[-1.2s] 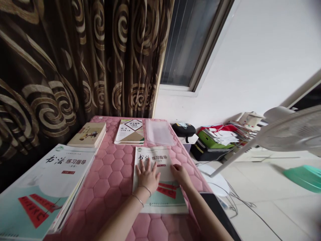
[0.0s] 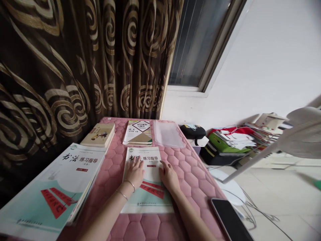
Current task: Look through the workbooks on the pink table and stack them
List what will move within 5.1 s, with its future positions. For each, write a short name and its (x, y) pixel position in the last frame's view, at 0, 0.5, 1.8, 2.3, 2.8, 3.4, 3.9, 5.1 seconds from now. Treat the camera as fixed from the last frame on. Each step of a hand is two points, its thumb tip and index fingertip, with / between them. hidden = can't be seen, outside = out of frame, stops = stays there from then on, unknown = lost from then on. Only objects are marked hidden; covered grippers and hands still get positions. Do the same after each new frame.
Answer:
left hand: (141, 170)/(143, 161) (134, 168)/(134, 158) (132, 155)/(132, 148) (148, 187)/(147, 172) (133, 192)/(134, 178) (143, 182)/(140, 170) (137, 159)/(134, 150) (136, 192)/(137, 177)
right hand: (162, 168)/(160, 162) (160, 168)/(157, 165) (151, 158)/(154, 151) (151, 158)/(154, 151) (134, 177)/(137, 165) (150, 196)/(151, 180) (151, 196)/(151, 181) (151, 155)/(153, 148)

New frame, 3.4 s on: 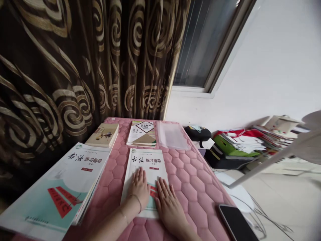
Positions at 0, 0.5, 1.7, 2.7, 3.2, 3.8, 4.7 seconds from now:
white and teal calligraphy workbook: (145, 181) (145, 181) (145, 181) (148, 181) (152, 169) (149, 175) (151, 191)
left hand: (147, 183)/(144, 171) (141, 160)/(138, 151) (140, 194)/(141, 178) (137, 194)/(137, 179) (143, 186)/(143, 172) (145, 191)/(140, 192) (117, 219)/(131, 212)
right hand: (154, 199)/(155, 182) (155, 198)/(155, 183) (155, 156)/(157, 149) (163, 177)/(163, 176) (161, 165)/(160, 167) (164, 184)/(155, 176) (175, 224)/(167, 209)

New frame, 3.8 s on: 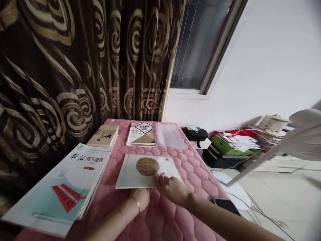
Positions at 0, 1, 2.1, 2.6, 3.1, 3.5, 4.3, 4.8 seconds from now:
white and teal calligraphy workbook: (149, 171) (151, 186) (151, 185) (151, 185) (151, 185) (151, 185) (151, 185) (152, 194)
clear plastic book cover: hidden hidden (151, 176) (149, 144) (149, 149) (149, 155) stops
left hand: (145, 187)/(140, 188) (119, 214)/(132, 207) (127, 178)/(131, 172) (150, 214)/(151, 201) (150, 211)/(152, 202) (149, 213)/(152, 200) (132, 225)/(141, 215) (130, 225)/(140, 215)
right hand: (163, 180)/(154, 172) (174, 216)/(166, 202) (184, 167)/(181, 170) (168, 132)/(167, 133) unknown

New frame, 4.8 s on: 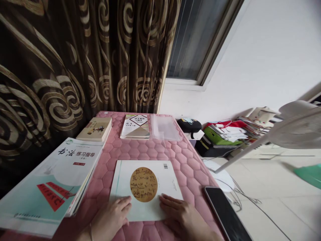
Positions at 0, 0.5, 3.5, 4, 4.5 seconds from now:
left hand: (124, 218)/(133, 207) (119, 205)/(128, 208) (119, 159)/(120, 147) (120, 157)/(121, 148) (123, 158)/(123, 150)
right hand: (169, 219)/(158, 208) (168, 209)/(165, 215) (126, 175)/(126, 163) (126, 175)/(125, 162) (125, 175)/(123, 161)

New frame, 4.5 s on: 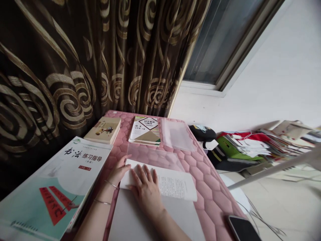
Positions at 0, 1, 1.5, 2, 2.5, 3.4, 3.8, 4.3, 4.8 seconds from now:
left hand: (131, 165)/(131, 155) (126, 163)/(126, 159) (125, 165)/(124, 156) (131, 170)/(141, 170) (140, 170)/(142, 168) (140, 170)/(143, 168) (147, 173)/(147, 165) (151, 176)/(149, 166) (170, 176)/(165, 164)
right hand: (133, 185)/(131, 169) (178, 170)/(177, 166) (178, 171)/(178, 164) (177, 171)/(177, 164) (182, 169)/(183, 165) (183, 174)/(180, 173) (183, 173)/(179, 173) (182, 171)/(180, 168) (182, 171)/(178, 169)

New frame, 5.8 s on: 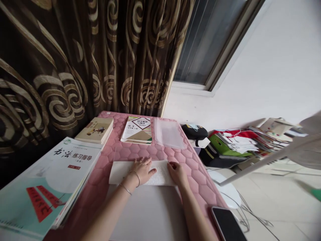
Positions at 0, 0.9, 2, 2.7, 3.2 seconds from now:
clear plastic book cover: (141, 157) (143, 150) (143, 153) (143, 147) (143, 145)
left hand: (156, 170)/(154, 161) (117, 161)/(114, 157) (114, 163)/(113, 160) (114, 161)/(113, 158) (116, 160)/(116, 164)

